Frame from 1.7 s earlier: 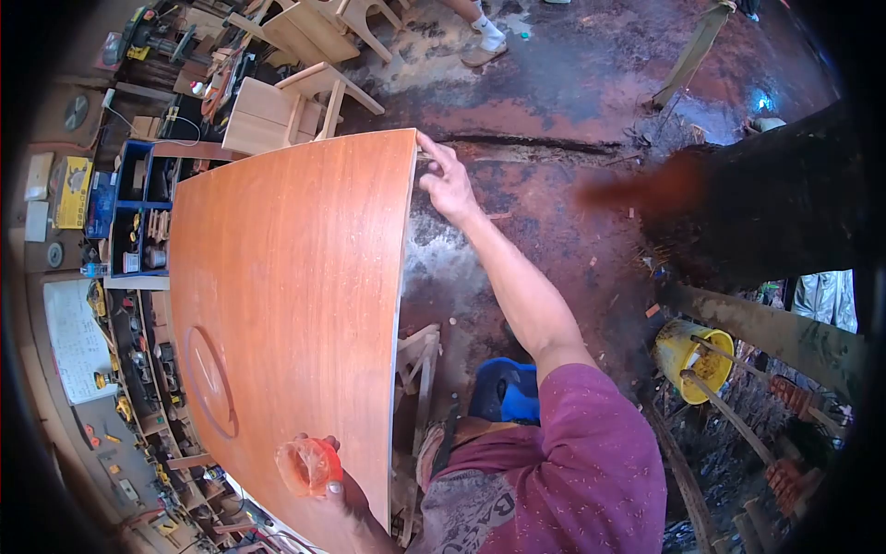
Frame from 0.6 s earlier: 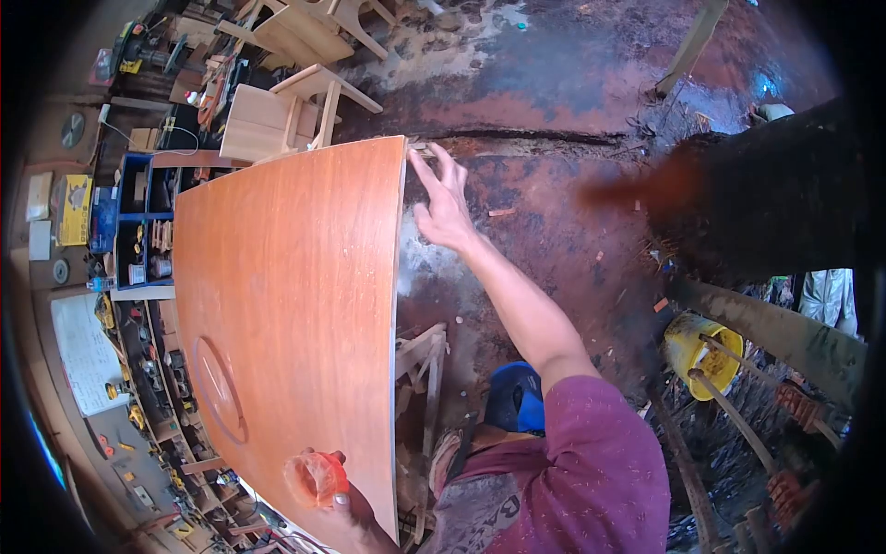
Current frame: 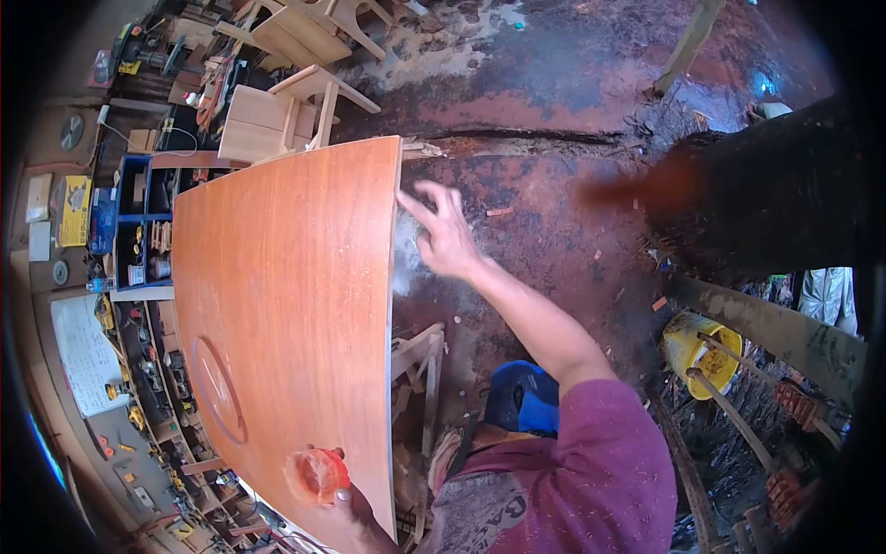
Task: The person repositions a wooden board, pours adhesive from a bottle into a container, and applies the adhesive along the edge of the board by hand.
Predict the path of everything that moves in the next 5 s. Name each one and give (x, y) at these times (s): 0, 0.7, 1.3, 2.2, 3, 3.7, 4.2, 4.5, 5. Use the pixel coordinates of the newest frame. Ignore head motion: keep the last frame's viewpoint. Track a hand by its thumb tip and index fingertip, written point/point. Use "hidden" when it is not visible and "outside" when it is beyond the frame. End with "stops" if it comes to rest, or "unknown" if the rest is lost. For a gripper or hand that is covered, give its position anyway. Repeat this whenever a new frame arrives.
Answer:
orange plastic adhesive cup: (317, 475) (321, 476) (372, 397) (364, 408) (361, 443) (364, 439) (398, 395) (411, 397) (364, 440)
left hand: (343, 490)/(293, 447) (346, 491)/(298, 451) (399, 397)/(337, 385) (400, 409)/(342, 395) (395, 448)/(332, 423) (403, 440)/(339, 419) (422, 393)/(364, 388) (435, 395)/(373, 390) (398, 438)/(344, 423)
right hand: (428, 233)/(400, 194) (428, 221)/(411, 177) (429, 399)/(380, 394) (443, 328)/(407, 289) (420, 285)/(408, 227) (432, 343)/(400, 313) (454, 395)/(411, 382) (458, 419)/(427, 405) (414, 307)/(389, 253)

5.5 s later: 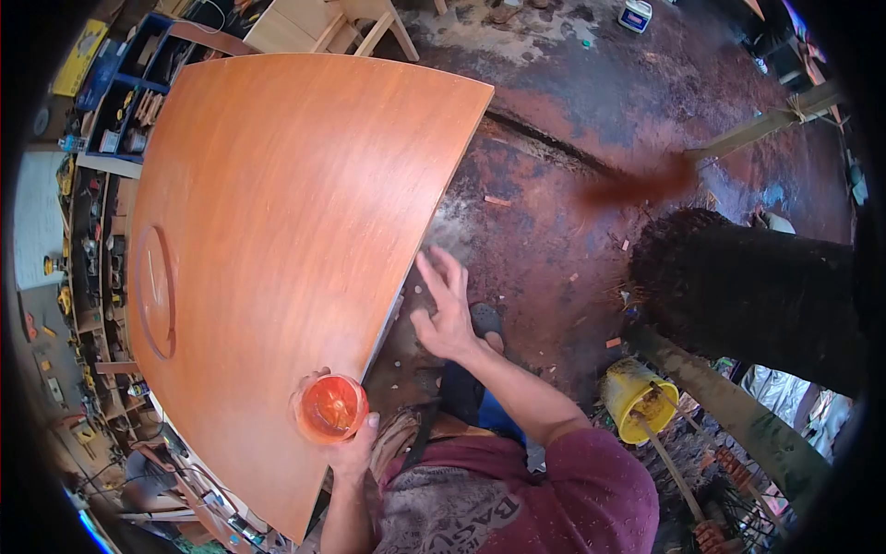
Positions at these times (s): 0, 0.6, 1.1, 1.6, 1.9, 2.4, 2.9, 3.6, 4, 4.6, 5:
orange plastic adhesive cup: (331, 409) (341, 415) (348, 421) (352, 416) (349, 417) (351, 400) (384, 388) (418, 376) (336, 414) (328, 427) (328, 412)
left hand: (375, 415)/(299, 381) (387, 423)/(312, 386) (394, 427)/(319, 392) (399, 424)/(324, 385) (395, 423)/(322, 387) (391, 406)/(318, 376) (410, 389)/(352, 375) (441, 375)/(387, 369) (378, 415)/(315, 395) (367, 428)/(294, 405) (366, 409)/(296, 395)
right hand: (426, 298)/(428, 242) (438, 280)/(447, 219) (461, 222)/(478, 157) (456, 240)/(465, 179) (452, 286)/(450, 237) (440, 320)/(424, 279) (444, 407)/(410, 386) (453, 435)/(437, 405) (435, 341)/(425, 276) (404, 351)/(406, 287) (413, 361)/(398, 317)

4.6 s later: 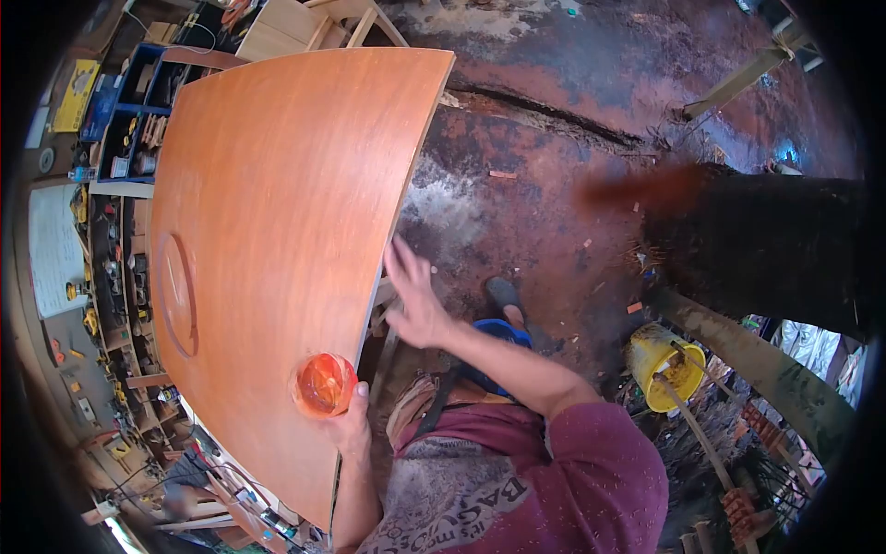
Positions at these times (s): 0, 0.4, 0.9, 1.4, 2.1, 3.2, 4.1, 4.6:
orange plastic adhesive cup: (324, 385) (324, 371) (343, 371) (322, 400) (275, 441) (292, 453) (300, 449) (330, 414)
left hand: (359, 383)/(294, 367) (361, 367)/(294, 356) (377, 375)/(309, 359) (346, 400)/(288, 389) (294, 454)/(256, 414) (319, 458)/(269, 428) (328, 456)/(271, 425) (359, 415)/(299, 403)
right hand: (398, 310)/(392, 245) (407, 319)/(386, 274) (392, 380)/(352, 360) (356, 443)/(332, 419) (396, 290)/(394, 241) (395, 308)/(400, 259) (402, 305)/(405, 254) (396, 406)/(354, 399)

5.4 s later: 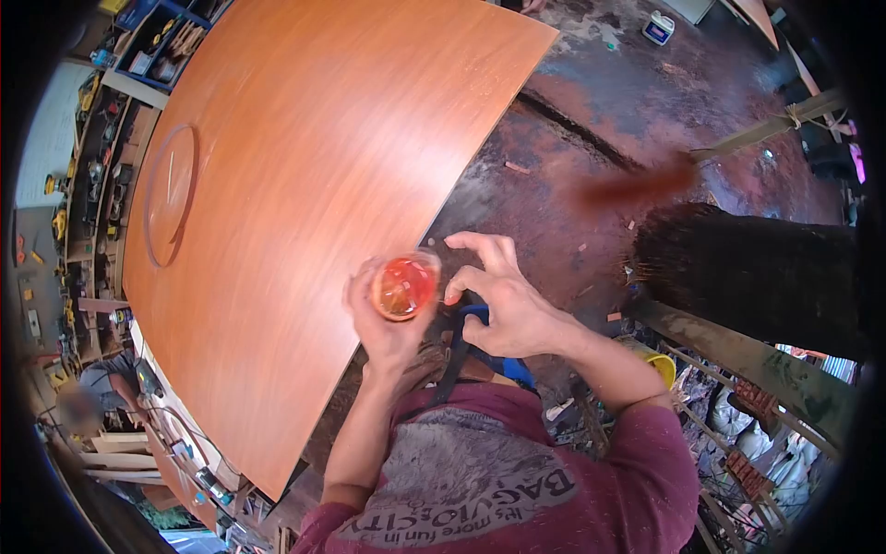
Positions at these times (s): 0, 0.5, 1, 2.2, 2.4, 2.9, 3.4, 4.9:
orange plastic adhesive cup: (406, 287) (324, 331) (321, 345) (318, 356) (314, 357) (318, 359) (326, 362) (262, 389)
left hand: (429, 297)/(375, 266) (356, 333)/(298, 307) (358, 347)/(292, 321) (356, 357)/(290, 331) (350, 357)/(283, 336) (355, 361)/(292, 338) (361, 367)/(303, 340) (280, 395)/(253, 363)
right hand: (476, 315)/(454, 292) (449, 239)/(454, 188) (448, 258)/(456, 208) (438, 268)/(438, 219) (450, 267)/(464, 220) (444, 262)/(459, 211) (416, 299)/(417, 249) (409, 306)/(411, 264)

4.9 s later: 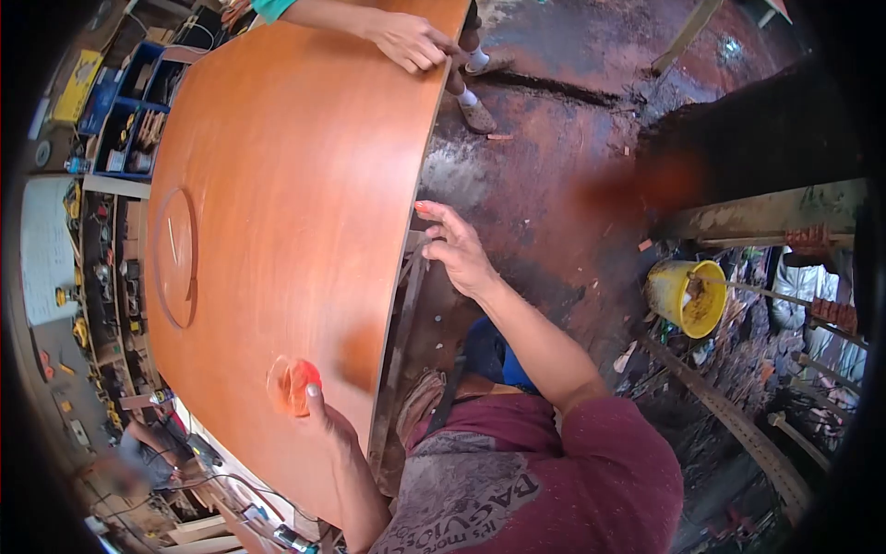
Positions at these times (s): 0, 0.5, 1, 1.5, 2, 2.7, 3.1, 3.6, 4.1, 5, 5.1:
orange plastic adhesive cup: (293, 386) (308, 398) (312, 397) (316, 404) (323, 411) (329, 415) (332, 409) (333, 407) (325, 398) (345, 392) (346, 405)
left hand: (312, 384)/(281, 363) (336, 396)/(287, 377) (340, 394)/(290, 375) (346, 400)/(290, 385) (352, 407)/(299, 391) (361, 411)/(302, 396) (365, 406)/(304, 392) (366, 403)/(312, 388) (360, 394)/(294, 381) (377, 391)/(310, 381) (376, 401)/(314, 398)
right hand: (426, 253)/(415, 209) (426, 228)/(422, 175) (431, 209)/(427, 157) (437, 205)/(430, 155) (429, 255)/(421, 207) (423, 311)/(412, 262) (421, 327)/(403, 282) (440, 171)/(440, 115) (429, 239)/(423, 185) (422, 372)/(374, 356) (404, 404)/(357, 398)

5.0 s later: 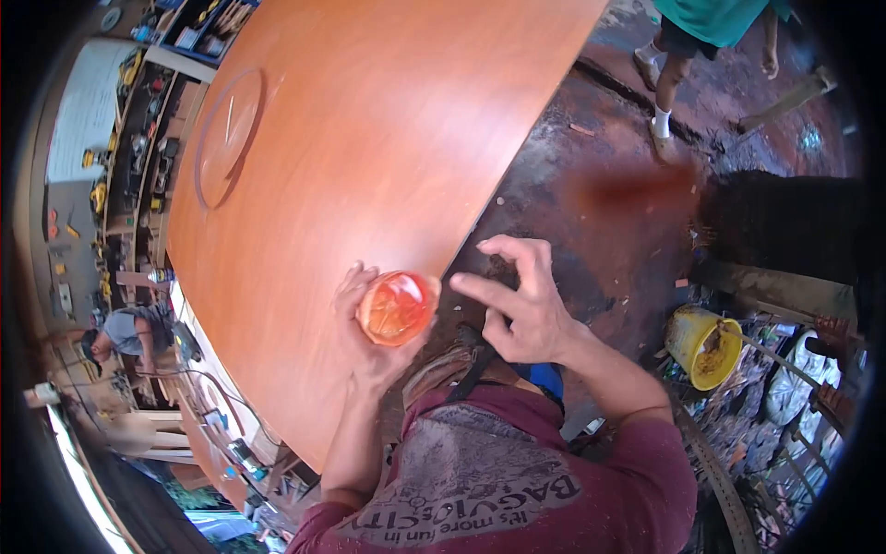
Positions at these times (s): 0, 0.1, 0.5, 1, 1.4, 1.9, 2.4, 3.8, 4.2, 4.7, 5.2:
orange plastic adhesive cup: (397, 307) (396, 322) (358, 370) (304, 367) (299, 390) (313, 389) (320, 392) (351, 391) (353, 387) (413, 364) (423, 351)
left hand: (429, 318)/(366, 282) (427, 328)/(366, 301) (386, 376)/(330, 355) (330, 375)/(286, 344) (333, 394)/(274, 368) (349, 395)/(285, 371) (357, 399)/(294, 372) (391, 399)/(320, 365) (390, 397)/(322, 363) (434, 368)/(388, 348) (452, 357)/(391, 336)
right hand: (498, 307)/(463, 271) (469, 336)/(424, 313) (393, 410)/(368, 391) (478, 300)/(482, 251) (480, 233)/(498, 179) (492, 243)/(517, 192) (489, 243)/(511, 190) (474, 277)/(482, 232) (471, 274)/(481, 226) (467, 383)/(435, 359) (460, 388)/(442, 368)

